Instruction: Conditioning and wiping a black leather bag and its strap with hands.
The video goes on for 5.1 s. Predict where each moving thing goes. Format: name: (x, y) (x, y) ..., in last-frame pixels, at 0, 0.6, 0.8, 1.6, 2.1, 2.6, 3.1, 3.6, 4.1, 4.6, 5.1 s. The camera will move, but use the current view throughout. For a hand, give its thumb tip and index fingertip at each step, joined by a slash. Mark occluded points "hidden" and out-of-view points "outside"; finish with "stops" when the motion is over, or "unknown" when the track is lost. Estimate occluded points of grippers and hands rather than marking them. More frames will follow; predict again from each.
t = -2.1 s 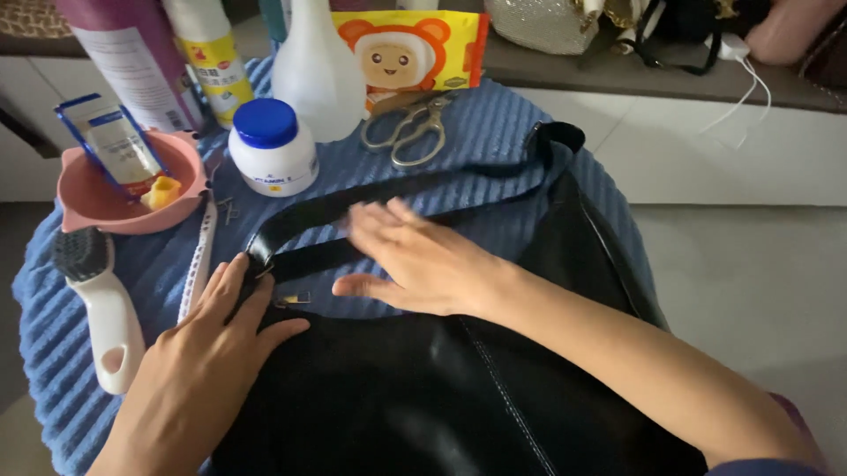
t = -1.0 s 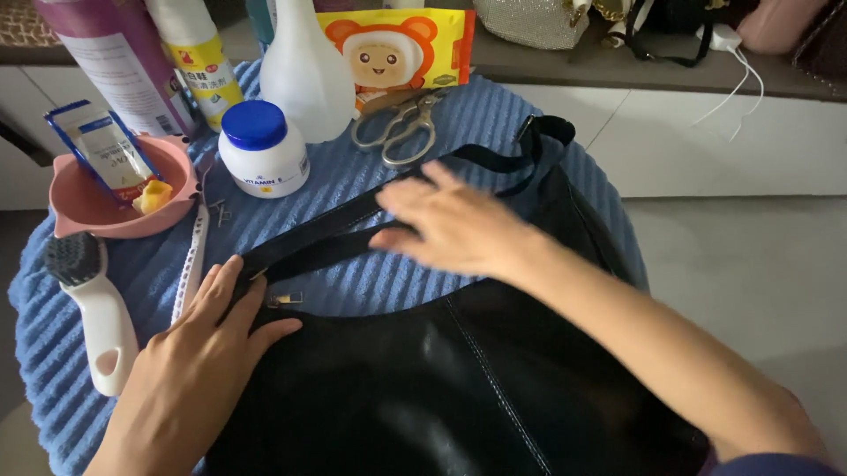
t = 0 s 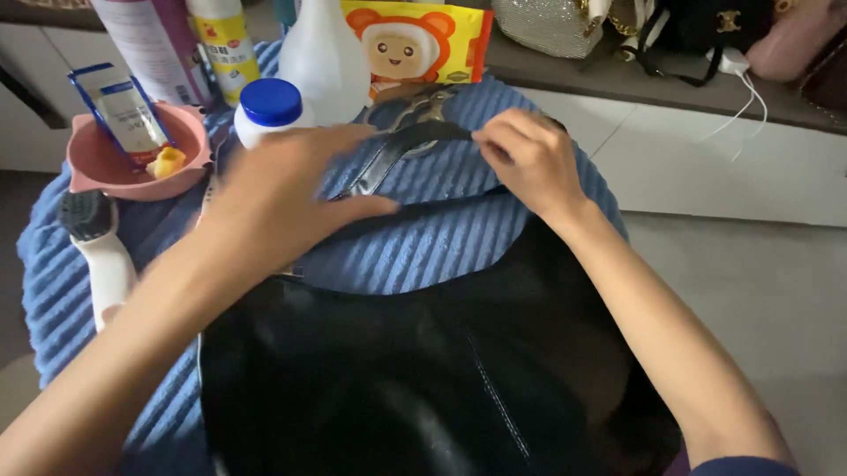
left hand: (382, 215)/(368, 134) (364, 186)/(373, 161) (351, 187)/(356, 168) (363, 202)/(352, 193) (365, 189)/(354, 191) (345, 194)/(341, 187) (356, 146)/(348, 119) (331, 322)/(261, 273) (337, 326)/(257, 279) (318, 326)/(256, 279) (338, 327)/(256, 294)
right hand: (477, 136)/(480, 145) (400, 215)/(399, 199) (458, 198)/(459, 189) (481, 174)/(513, 178) (458, 191)/(491, 189) (429, 198)/(450, 202) (486, 183)/(485, 163) (396, 270)/(392, 224) (464, 217)/(492, 192) (312, 319)/(289, 235) (486, 230)/(512, 187)

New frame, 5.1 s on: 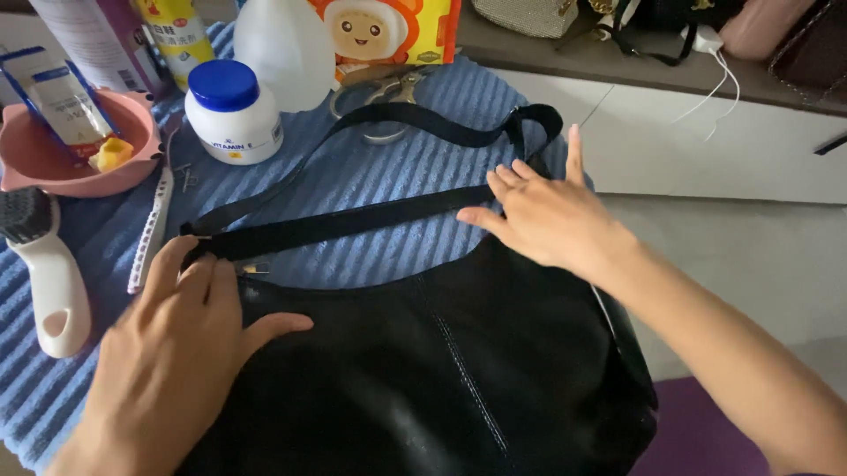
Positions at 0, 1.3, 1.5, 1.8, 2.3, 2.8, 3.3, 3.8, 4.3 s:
left hand: (307, 324)/(218, 294) (349, 244)/(364, 256) (353, 245)/(354, 255) (349, 257)/(357, 262) (331, 249)/(342, 262) (317, 193)/(349, 135) (339, 211)/(347, 196) (329, 177)/(307, 177) (323, 191)/(306, 195)
right hand: (460, 218)/(486, 172) (402, 241)/(411, 196) (411, 232)/(402, 198) (378, 271)/(360, 223) (415, 160)/(418, 115) (460, 185)/(441, 182) (369, 219)/(370, 167) (402, 200)/(392, 169) (376, 202)/(397, 167)

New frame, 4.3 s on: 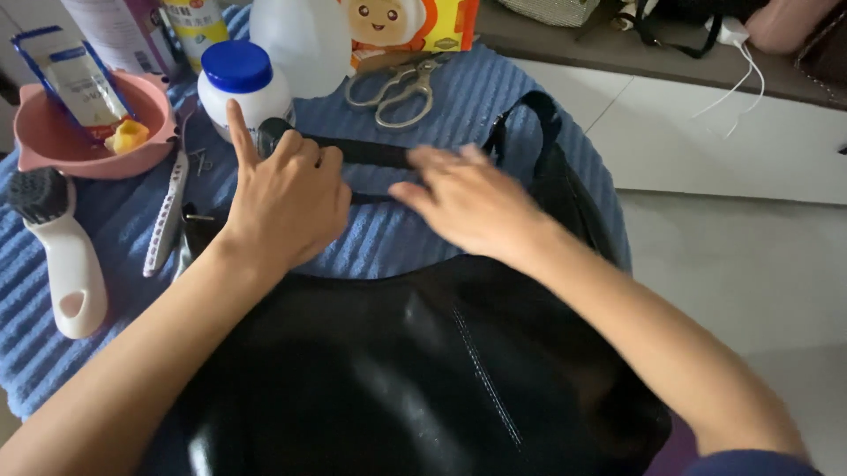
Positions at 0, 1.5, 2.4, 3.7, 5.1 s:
left hand: (341, 177)/(323, 181) (357, 205)/(362, 158) (355, 207)/(358, 160) (269, 119)/(240, 88) (256, 250)/(241, 245)
right hand: (395, 189)/(415, 154) (435, 214)/(465, 164) (432, 206)/(449, 159) (398, 160)/(365, 148) (282, 235)/(274, 187)

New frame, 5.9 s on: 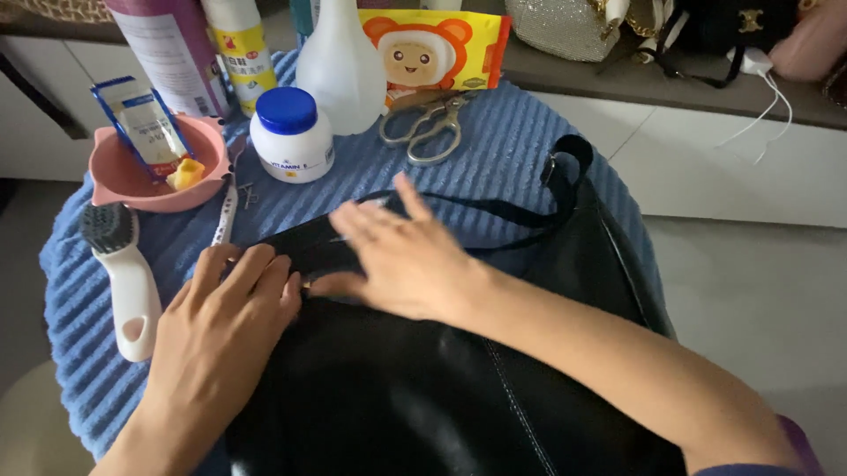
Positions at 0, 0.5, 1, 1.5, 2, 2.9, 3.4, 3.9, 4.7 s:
left hand: (296, 287)/(284, 273) (296, 287)/(288, 265) (291, 297)/(286, 268) (293, 288)/(288, 268) (294, 287)/(283, 247) (284, 289)/(271, 261) (282, 291)/(270, 264) stops
right hand: (309, 289)/(329, 213) (382, 233)/(406, 206) (372, 233)/(397, 188) (461, 197)/(432, 162) (486, 176)/(485, 195) (511, 208)/(491, 191) (509, 178)/(508, 194) (519, 189)/(497, 197) (292, 299)/(283, 243)

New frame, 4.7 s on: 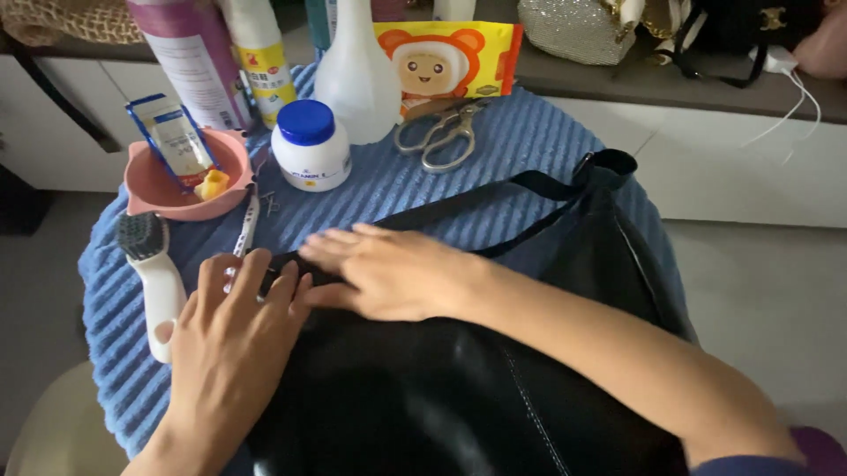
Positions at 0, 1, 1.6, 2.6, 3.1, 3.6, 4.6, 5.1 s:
left hand: (300, 290)/(290, 271) (300, 302)/(285, 274) (298, 298)/(284, 273) (300, 292)/(284, 259) (310, 264)/(292, 242) (323, 268)/(300, 260) (305, 286)/(307, 266) (305, 288)/(306, 267)
right hand: (311, 300)/(302, 246) (510, 195)/(528, 194) (576, 176)/(567, 171) (584, 146)/(563, 138) (584, 107)/(556, 91) (558, 146)/(548, 142) (449, 225)/(462, 173) (506, 140)/(551, 132)

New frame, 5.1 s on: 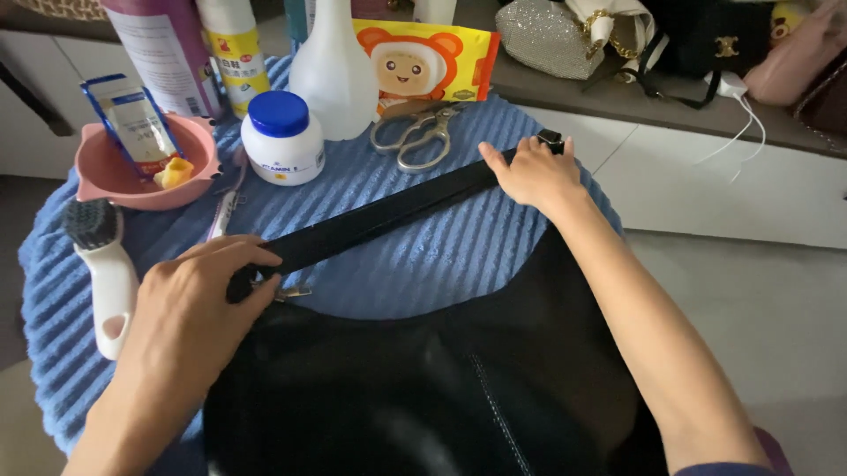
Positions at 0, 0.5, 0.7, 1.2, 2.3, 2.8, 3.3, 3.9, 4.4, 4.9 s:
left hand: (273, 285)/(275, 263) (270, 290)/(245, 252) (268, 290)/(246, 260) (269, 294)/(249, 256) (273, 291)/(255, 251) (272, 287)/(251, 252) (271, 275)/(272, 232) (263, 276)/(278, 271) (270, 283)/(260, 292) (298, 303)/(279, 306)
right hand: (481, 145)/(525, 140) (326, 262)/(313, 210) (309, 288)/(306, 226) (346, 281)/(337, 220) (518, 168)/(474, 150) (506, 185)/(486, 163) (504, 195)/(498, 164) (532, 175)/(516, 157) (540, 168)/(535, 153) (518, 167)/(532, 172)

